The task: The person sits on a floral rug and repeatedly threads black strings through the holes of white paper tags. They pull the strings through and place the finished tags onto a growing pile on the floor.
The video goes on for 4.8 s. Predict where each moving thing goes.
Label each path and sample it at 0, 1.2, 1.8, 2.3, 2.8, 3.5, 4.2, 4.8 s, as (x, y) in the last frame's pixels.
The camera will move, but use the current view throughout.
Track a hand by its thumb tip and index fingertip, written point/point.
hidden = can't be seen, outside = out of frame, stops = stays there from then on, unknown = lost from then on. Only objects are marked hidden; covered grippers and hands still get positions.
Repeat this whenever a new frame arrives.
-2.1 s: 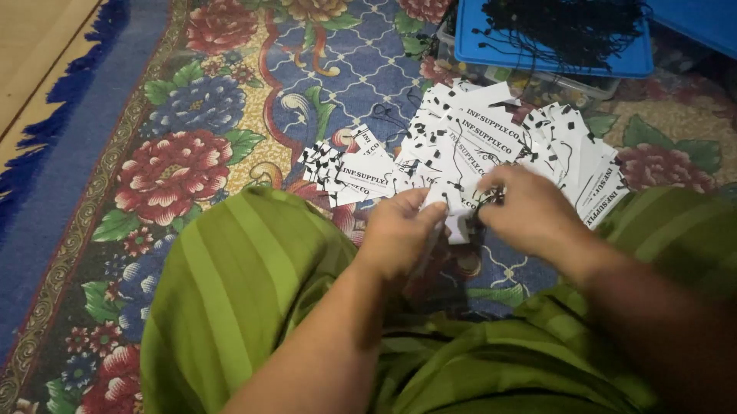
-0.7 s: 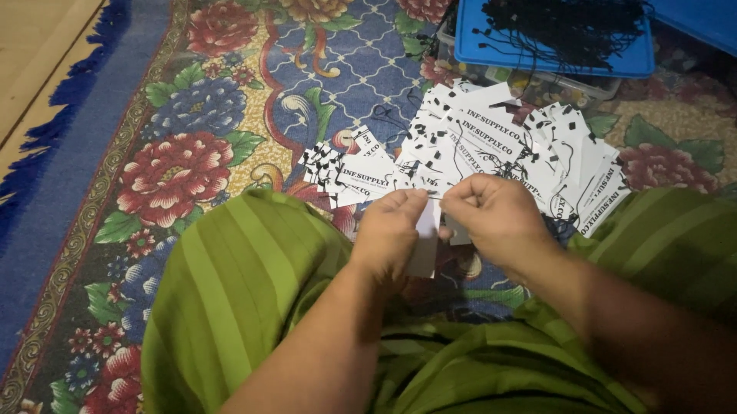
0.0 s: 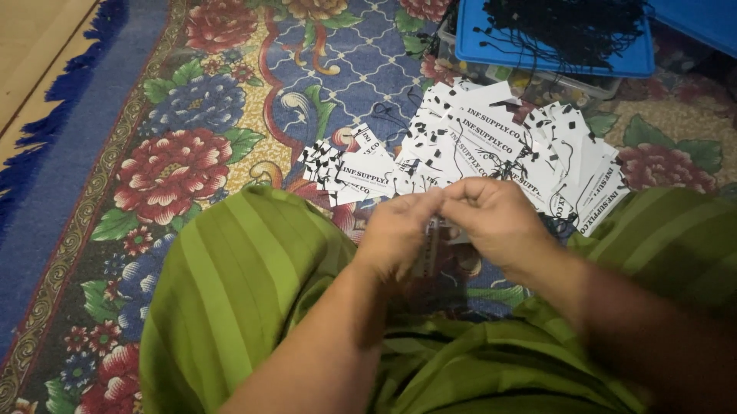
white paper tag with black string: (432, 239) (424, 237) (427, 229) (432, 236) (435, 233) (422, 240) (431, 262) (426, 242)
left hand: (437, 192)/(441, 207) (434, 191)/(441, 206) (420, 187)/(423, 192) (433, 183)/(442, 200) (428, 179)/(437, 193) (426, 183)/(439, 202) (436, 226)/(428, 213) (435, 198)/(432, 197)
right hand: (436, 206)/(430, 210) (440, 202)/(437, 205) (442, 190)/(434, 197) (442, 198)/(437, 204) (445, 190)/(439, 193) (450, 202)/(447, 202) (434, 216)/(425, 206) (446, 198)/(445, 206)

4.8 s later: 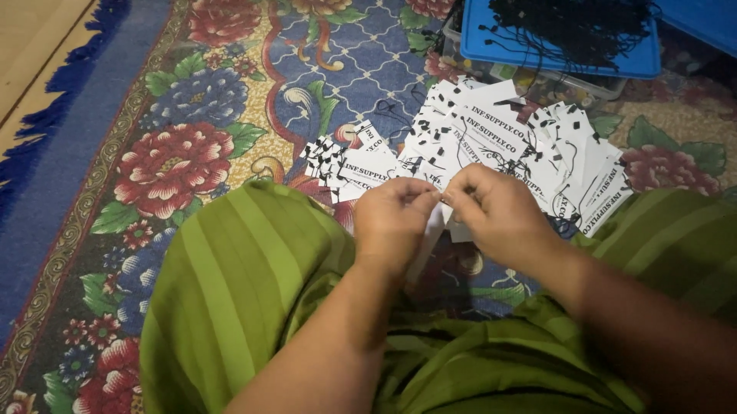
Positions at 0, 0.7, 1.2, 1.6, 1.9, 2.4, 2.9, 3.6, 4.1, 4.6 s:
white paper tag with black string: (430, 239) (421, 212) (377, 173) (369, 163) stops
white paper tag with black string: (461, 230) (461, 230) (455, 212) (452, 208) (450, 199) (456, 190) (449, 216) (436, 202) (444, 200) (434, 202)
left hand: (438, 195)/(435, 194) (425, 212)/(415, 202) (389, 191)/(362, 174) (426, 205)/(418, 183) (442, 198)/(444, 184) (431, 180)/(431, 190) (424, 191)/(425, 207) (430, 191)/(430, 206) (436, 193)/(433, 208) (441, 183)/(443, 210)
right hand: (451, 194)/(449, 203) (469, 181)/(460, 179) (445, 227)/(470, 215) (452, 234)/(471, 216) (450, 235)/(465, 202) (444, 197)/(447, 175) (441, 209)/(436, 188) (437, 200)/(426, 182) (434, 210)/(449, 175) (447, 207)/(439, 199)

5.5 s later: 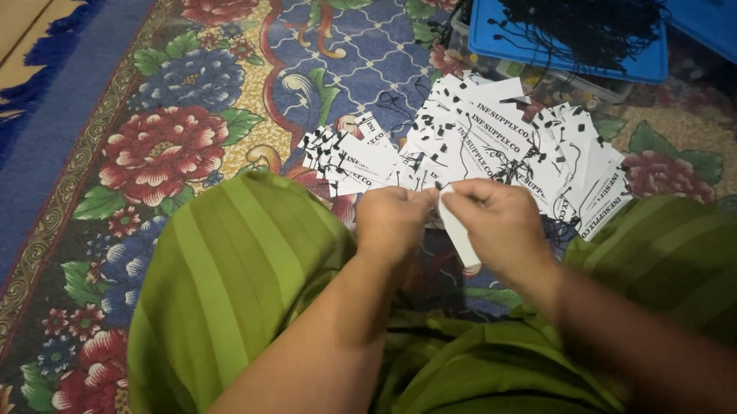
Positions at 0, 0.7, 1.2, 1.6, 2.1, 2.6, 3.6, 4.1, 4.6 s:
white paper tag with black string: (458, 229) (448, 207) (456, 227) (449, 209) (462, 223) (443, 209) (435, 245) (425, 251) (435, 215)
left hand: (443, 196)/(432, 210) (429, 199)/(430, 223) (433, 201)/(419, 218) (436, 202)/(428, 219) (442, 204)/(434, 222) (436, 203)/(435, 216) (441, 193)/(438, 193) (440, 206)/(441, 213) (448, 209)/(444, 207)
right hand: (448, 205)/(442, 202) (433, 209)/(432, 187) (442, 210)/(442, 190) (449, 206)/(438, 191) (453, 202)/(453, 189) (437, 209)/(433, 199) (443, 211)/(433, 209) (451, 218)/(443, 199) (451, 220)/(436, 203)

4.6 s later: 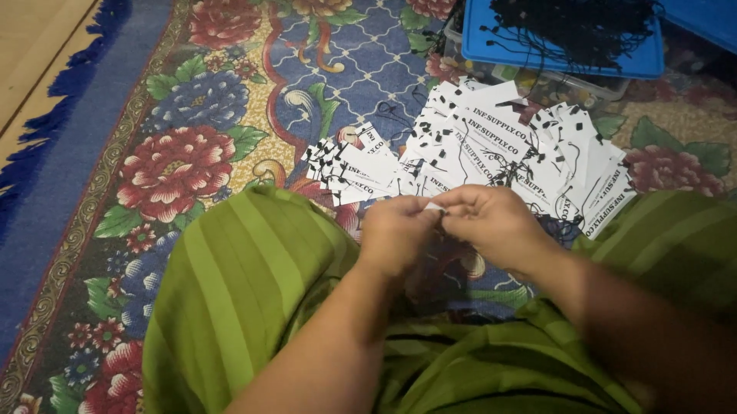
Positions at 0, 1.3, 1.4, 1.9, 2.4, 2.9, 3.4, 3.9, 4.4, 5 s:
white paper tag with black string: (433, 219) (420, 242) (420, 244) (427, 245) (434, 247) (449, 222) (379, 170) stops
white paper tag with black string: (442, 185) (442, 185) (442, 185) (442, 185) (442, 185) (442, 185) (442, 185) (443, 186) (420, 182) (435, 223)
white paper tag with black string: (473, 156) (473, 156) (473, 156) (473, 156) (473, 156) (473, 156) (473, 156) (484, 151) (493, 160) (493, 160)
left hand: (444, 213)/(441, 211) (433, 202)/(434, 194) (432, 200)/(434, 197) (436, 209)/(438, 211) (433, 200)/(428, 195) (441, 226)/(431, 211) (391, 180)/(357, 170) (414, 197)/(401, 190) (428, 184)/(424, 180) (447, 210)/(450, 216)
right hand: (448, 223)/(433, 207) (446, 209)/(438, 212) (452, 208)/(444, 211) (438, 213)/(431, 214) (447, 200)/(442, 197) (473, 188)/(469, 182) (480, 201)/(471, 190) (482, 200)/(476, 183) (439, 217)/(442, 209) (453, 197)/(456, 206)

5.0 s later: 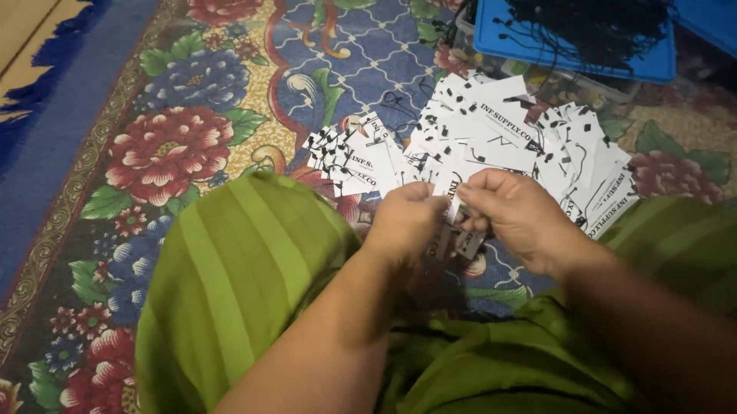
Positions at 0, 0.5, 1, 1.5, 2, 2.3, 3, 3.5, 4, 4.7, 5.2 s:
white paper tag with black string: (447, 215) (461, 224) (456, 214) (448, 216) (445, 217) (446, 224) (439, 213) (434, 223) (440, 229) (472, 229) (451, 230)
left hand: (453, 203)/(455, 209) (466, 205)/(475, 208) (448, 194)/(447, 207) (467, 193)/(462, 191) (471, 200)/(448, 185) (462, 201)/(445, 186) (432, 174)/(459, 207) (457, 181)/(441, 185) (447, 187)/(443, 188) (469, 185)/(464, 177) (473, 196)/(454, 188)
right hand: (460, 190)/(462, 199) (454, 202)/(440, 197) (473, 179)/(463, 185) (468, 184)/(466, 188) (464, 180)/(463, 196) (460, 179)/(457, 197) (457, 187)/(452, 195) (464, 191)/(446, 189) (462, 185)/(456, 194) (460, 187)/(453, 182) (459, 197)/(460, 203)

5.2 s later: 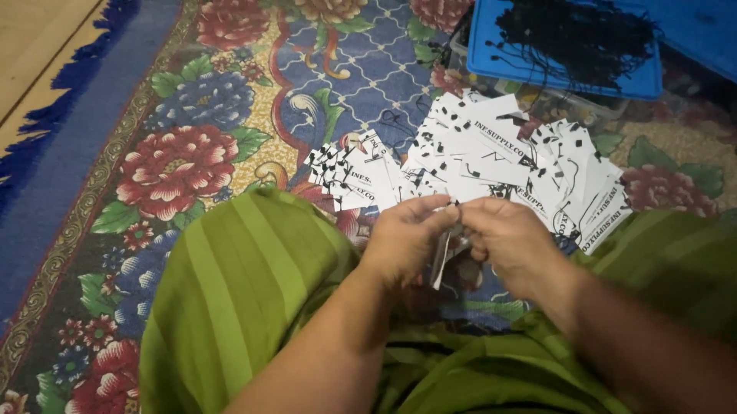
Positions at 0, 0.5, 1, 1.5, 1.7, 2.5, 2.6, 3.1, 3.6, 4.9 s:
white paper tag with black string: (442, 246) (434, 239) (471, 243) (445, 254) (446, 254) (443, 248) (447, 253) (451, 267) (463, 246) (450, 244)
left hand: (467, 212)/(450, 204) (450, 217)/(432, 199) (476, 219)/(455, 203) (459, 208)/(457, 212) (461, 208)/(452, 210) (443, 219)/(443, 225) (450, 234)/(452, 238) (452, 274)/(458, 271) (470, 246)/(464, 258) (451, 225)/(448, 226)
right hand: (454, 213)/(456, 218) (453, 208)/(460, 220) (466, 216)/(461, 226) (465, 226)/(455, 224) (476, 212)/(458, 215) (452, 242)/(447, 249) (456, 248)/(455, 252) (458, 255)/(456, 255) (473, 230)/(470, 237) (459, 223)/(457, 227)

